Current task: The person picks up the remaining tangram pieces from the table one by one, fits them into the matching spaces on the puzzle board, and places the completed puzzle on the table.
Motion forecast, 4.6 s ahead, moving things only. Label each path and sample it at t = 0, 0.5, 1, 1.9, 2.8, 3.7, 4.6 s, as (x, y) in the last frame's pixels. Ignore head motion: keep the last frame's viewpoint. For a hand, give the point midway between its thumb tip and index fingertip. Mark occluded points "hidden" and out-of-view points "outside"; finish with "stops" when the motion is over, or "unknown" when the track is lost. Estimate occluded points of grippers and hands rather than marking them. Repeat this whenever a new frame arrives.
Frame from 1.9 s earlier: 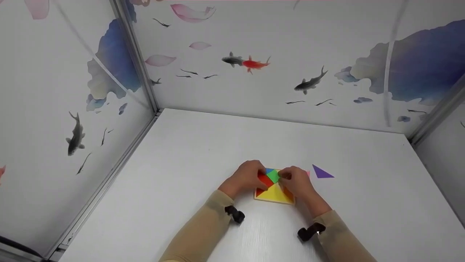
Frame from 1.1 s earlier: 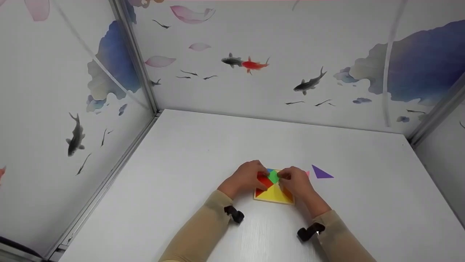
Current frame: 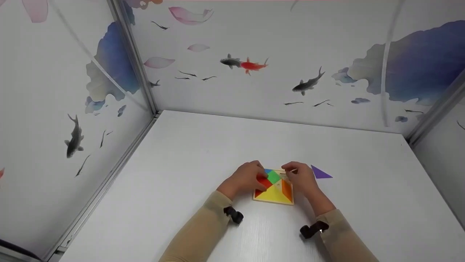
right hand: (287, 171) (294, 167) (299, 166) (307, 171) (306, 177) stops

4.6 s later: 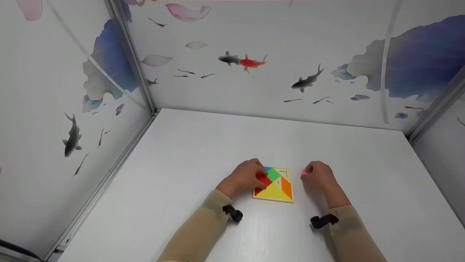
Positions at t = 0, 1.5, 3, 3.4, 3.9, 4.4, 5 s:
small pink triangle tangram piece: (304, 174) (300, 177) (291, 179) (290, 179) (287, 180) (284, 181) (281, 181)
right hand: (306, 177) (303, 174) (294, 175) (293, 176) (291, 176) (288, 177) (286, 177)

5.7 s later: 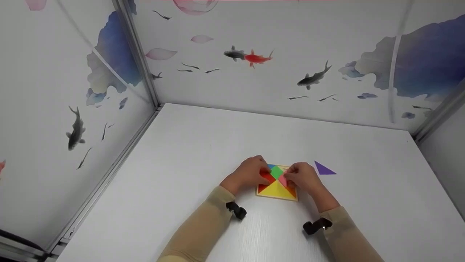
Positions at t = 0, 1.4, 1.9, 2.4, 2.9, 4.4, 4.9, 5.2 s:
right hand: (288, 176) (288, 175) (289, 176) (290, 174) (293, 170) (306, 166) (314, 167) (317, 167)

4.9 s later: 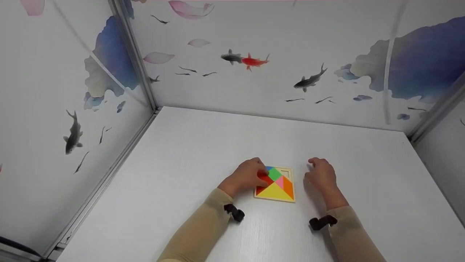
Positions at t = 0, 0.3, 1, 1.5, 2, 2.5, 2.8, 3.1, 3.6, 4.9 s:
right hand: (311, 168) (314, 169) (314, 172) (314, 172) (318, 176) (318, 178) (318, 178) (318, 177) (319, 178) (319, 174)

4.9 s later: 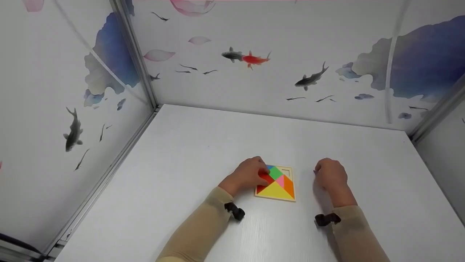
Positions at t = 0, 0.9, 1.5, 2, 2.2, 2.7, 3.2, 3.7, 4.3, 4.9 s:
purple triangle tangram piece: (316, 173) (308, 177) (304, 174) (300, 172) (297, 170) (294, 169) (292, 168) (290, 167) (287, 169) (285, 170)
right hand: (319, 172) (308, 170) (305, 167) (302, 168) (300, 167) (297, 166) (296, 167) (294, 167) (291, 168) (290, 169)

